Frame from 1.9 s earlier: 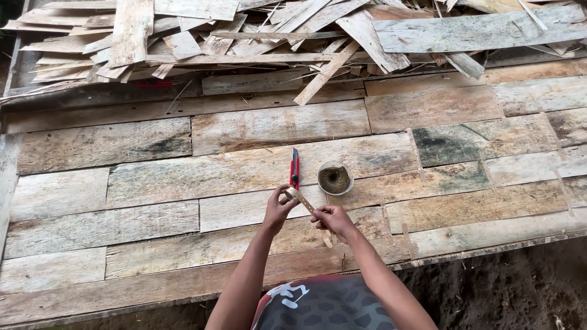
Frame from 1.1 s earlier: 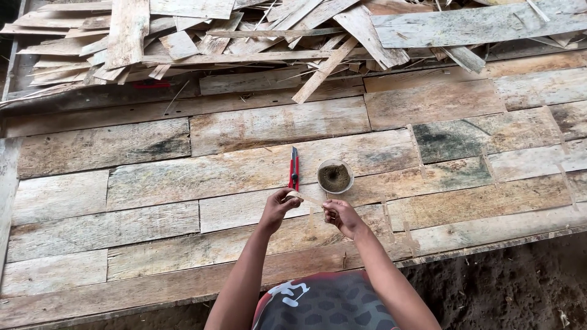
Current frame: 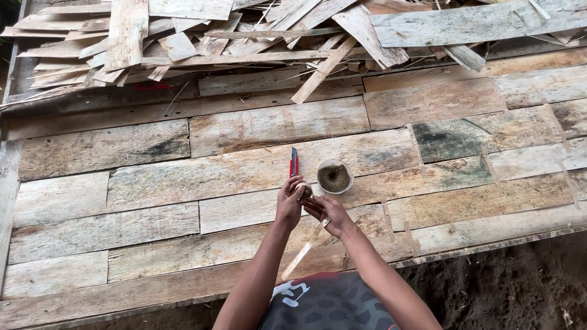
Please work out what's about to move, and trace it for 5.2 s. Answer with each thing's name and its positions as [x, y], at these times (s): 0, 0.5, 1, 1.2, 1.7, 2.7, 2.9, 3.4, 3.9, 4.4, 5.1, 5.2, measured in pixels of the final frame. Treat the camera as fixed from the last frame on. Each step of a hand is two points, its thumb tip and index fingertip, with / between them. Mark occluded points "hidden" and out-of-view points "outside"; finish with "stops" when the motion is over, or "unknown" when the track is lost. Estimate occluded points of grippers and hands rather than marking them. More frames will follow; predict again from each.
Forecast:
left hand: [304, 185]/[300, 176] [304, 190]/[309, 178] [305, 199]/[317, 186] [313, 203]/[319, 194] [311, 197]/[314, 189] [315, 203]/[313, 194] [315, 206]/[316, 195] [315, 204]/[315, 192] [314, 203]/[314, 192] [305, 190]/[310, 192] [313, 202]/[313, 198] [314, 203]/[314, 198]
right hand: [313, 196]/[316, 199] [316, 196]/[320, 198] [318, 197]/[325, 199] [313, 199]/[319, 202] [318, 196]/[322, 198] [313, 198]/[317, 198] [313, 198]/[317, 199] [315, 197]/[319, 196] [322, 198]/[323, 195] [325, 199]/[325, 196] [314, 205]/[314, 199] [315, 206]/[315, 201]

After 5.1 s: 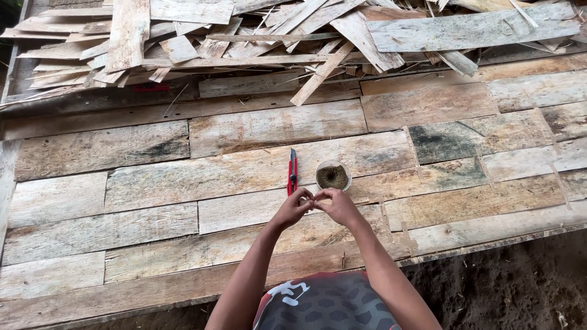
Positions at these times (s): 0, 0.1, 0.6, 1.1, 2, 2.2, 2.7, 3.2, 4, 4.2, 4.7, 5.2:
roll of brown paper tape: [305, 201] [304, 202] [304, 201] [303, 201] [303, 201] [301, 199] [298, 196] [282, 199] [261, 204] stops
strip of brown paper tape: hidden hidden hidden hidden hidden hidden hidden [346, 186] [369, 143] [369, 141] [375, 120] [366, 118]
left hand: [312, 203]/[313, 200] [313, 204]/[313, 200] [315, 208]/[313, 200] [314, 205]/[311, 200] [313, 204]/[314, 198] [311, 199]/[311, 196] [307, 197]/[307, 197] [275, 207]/[272, 199] [368, 120]/[366, 119] [364, 100]/[363, 99] [364, 88]/[363, 85] [354, 89]/[352, 88]
right hand: [313, 206]/[313, 200] [314, 207]/[314, 202] [313, 208]/[312, 204] [313, 206]/[313, 203] [314, 204]/[313, 201] [312, 202]/[310, 199] [308, 201]/[309, 200] [347, 170]/[351, 167] [371, 146]/[374, 141] [373, 145]/[374, 139] [378, 131]/[379, 131] [373, 134]/[375, 134]

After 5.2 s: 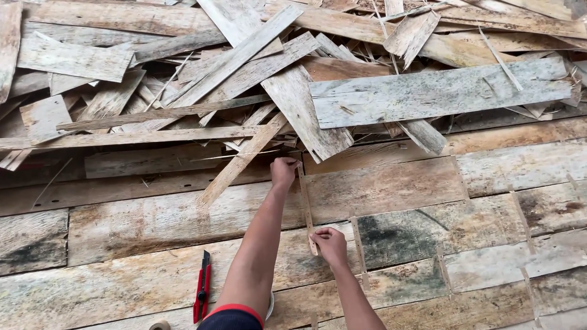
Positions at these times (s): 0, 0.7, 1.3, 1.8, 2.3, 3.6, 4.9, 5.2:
strip of brown paper tape: [307, 207] [306, 210] [279, 265] [225, 311] [210, 308] [203, 307] [215, 320] [218, 316]
left hand: [298, 163]/[296, 160] [297, 167]/[298, 165] [247, 234]/[245, 227] [173, 299]/[168, 295] [154, 304]/[148, 303] [144, 309]/[138, 307] outside/[257, 307] outside/[251, 304]
right hand: [310, 237]/[314, 234] [311, 239]/[313, 237] [310, 299]/[312, 290] [273, 324]/[273, 313] [264, 312]/[266, 305] [260, 303]/[262, 301] [265, 299]/[268, 297] [266, 295]/[268, 294]

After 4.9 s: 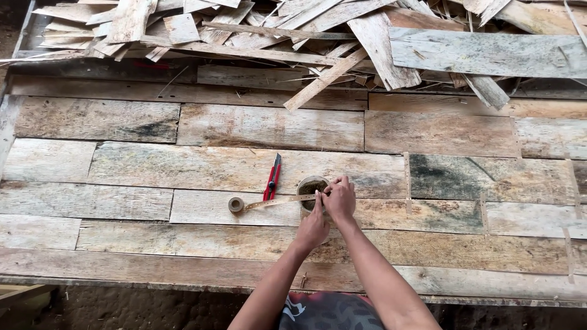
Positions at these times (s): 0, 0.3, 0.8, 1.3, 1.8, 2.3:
strip of brown paper tape: [283, 200] [284, 199] [289, 193] [301, 191] [326, 194] [339, 192]
left hand: [325, 225]/[319, 194] [321, 221]/[314, 191] [320, 219]/[312, 186] [312, 217]/[312, 184] stops
right hand: [322, 196]/[326, 195] [323, 195]/[325, 195] [333, 195]/[331, 196] [335, 199]/[339, 198] [347, 198]/[353, 197] [364, 191]/[372, 191]

